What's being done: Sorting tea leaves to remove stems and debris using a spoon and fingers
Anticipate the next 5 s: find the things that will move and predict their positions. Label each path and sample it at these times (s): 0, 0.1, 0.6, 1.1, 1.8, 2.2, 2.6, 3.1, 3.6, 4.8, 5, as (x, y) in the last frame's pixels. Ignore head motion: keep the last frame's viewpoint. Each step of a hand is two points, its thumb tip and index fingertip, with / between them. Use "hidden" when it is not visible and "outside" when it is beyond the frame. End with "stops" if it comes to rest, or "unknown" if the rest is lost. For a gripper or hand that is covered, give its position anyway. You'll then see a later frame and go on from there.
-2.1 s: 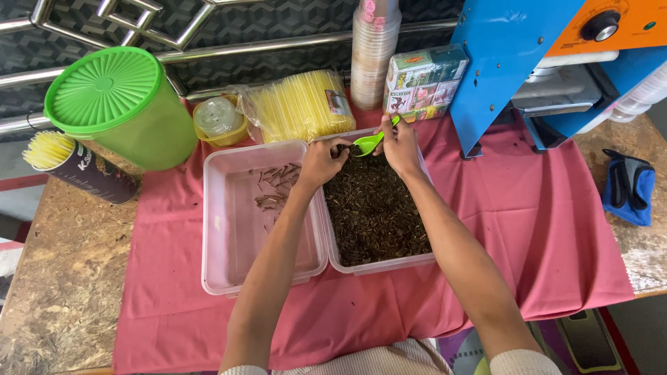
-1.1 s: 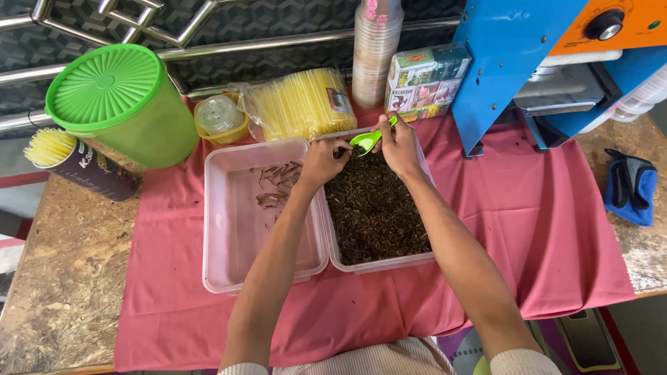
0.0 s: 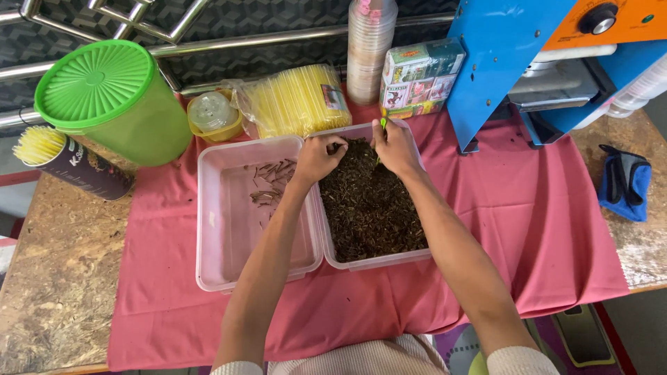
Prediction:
small brown tea stem: hidden hidden hidden hidden hidden hidden hidden hidden hidden (320, 130) (303, 130)
left hand: (345, 147)/(348, 143) (345, 148)/(349, 144) (358, 157)/(355, 144) (343, 157)/(347, 145) (345, 150)/(349, 147) (328, 140)/(338, 133) (336, 146)/(340, 141) (351, 166)/(348, 157) (350, 159)/(349, 157) (325, 131)/(330, 129) (315, 130)/(311, 128)

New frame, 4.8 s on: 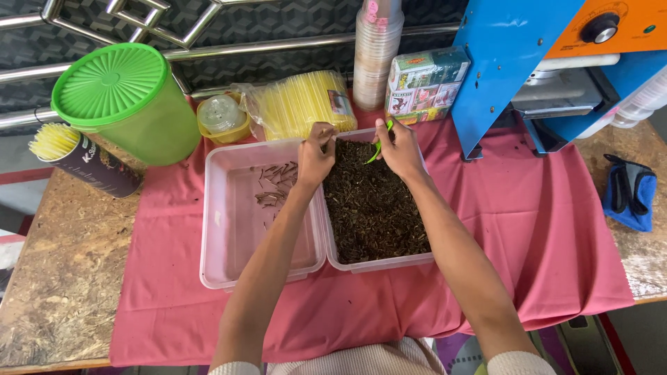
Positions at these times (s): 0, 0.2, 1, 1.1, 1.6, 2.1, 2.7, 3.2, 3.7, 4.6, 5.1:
green plastic spoon: (378, 145) (379, 143) (383, 144) (383, 147) (376, 161) (351, 203) (345, 200) (373, 153) (391, 149) (376, 141) (391, 157)
small brown tea stem: (326, 134) (310, 134) (291, 152) hidden hidden hidden hidden hidden hidden hidden hidden
left hand: (331, 136)/(336, 134) (321, 134)/(318, 132) (304, 154)/(303, 149) (311, 152)/(313, 147) (345, 148)/(346, 146) (348, 151)/(349, 146) (345, 151)/(347, 146) (342, 150)/(346, 145) stops
right hand: (379, 122)/(376, 138) (377, 121)/(375, 138) (378, 120)/(385, 128) (374, 124)/(381, 129) (370, 132)/(363, 122) (343, 179)/(331, 186) (343, 200)/(336, 191) (373, 147)/(371, 142) (387, 130)/(388, 129) (378, 132)/(378, 127) (386, 134)/(380, 131)

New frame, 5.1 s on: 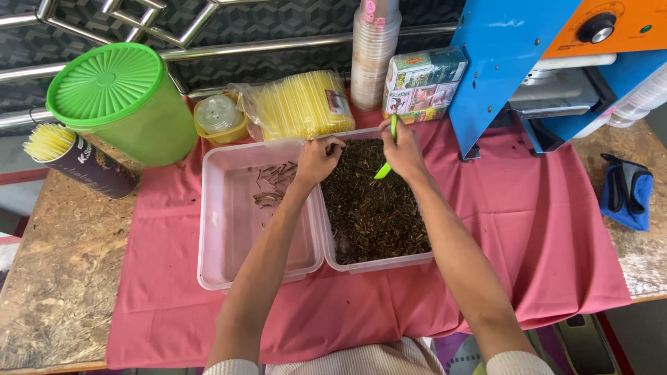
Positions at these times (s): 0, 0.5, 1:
green plastic spoon: (389, 156) (375, 158) (368, 144)
right hand: (384, 134)/(378, 131) (368, 133)/(367, 129) (368, 126)/(369, 112)

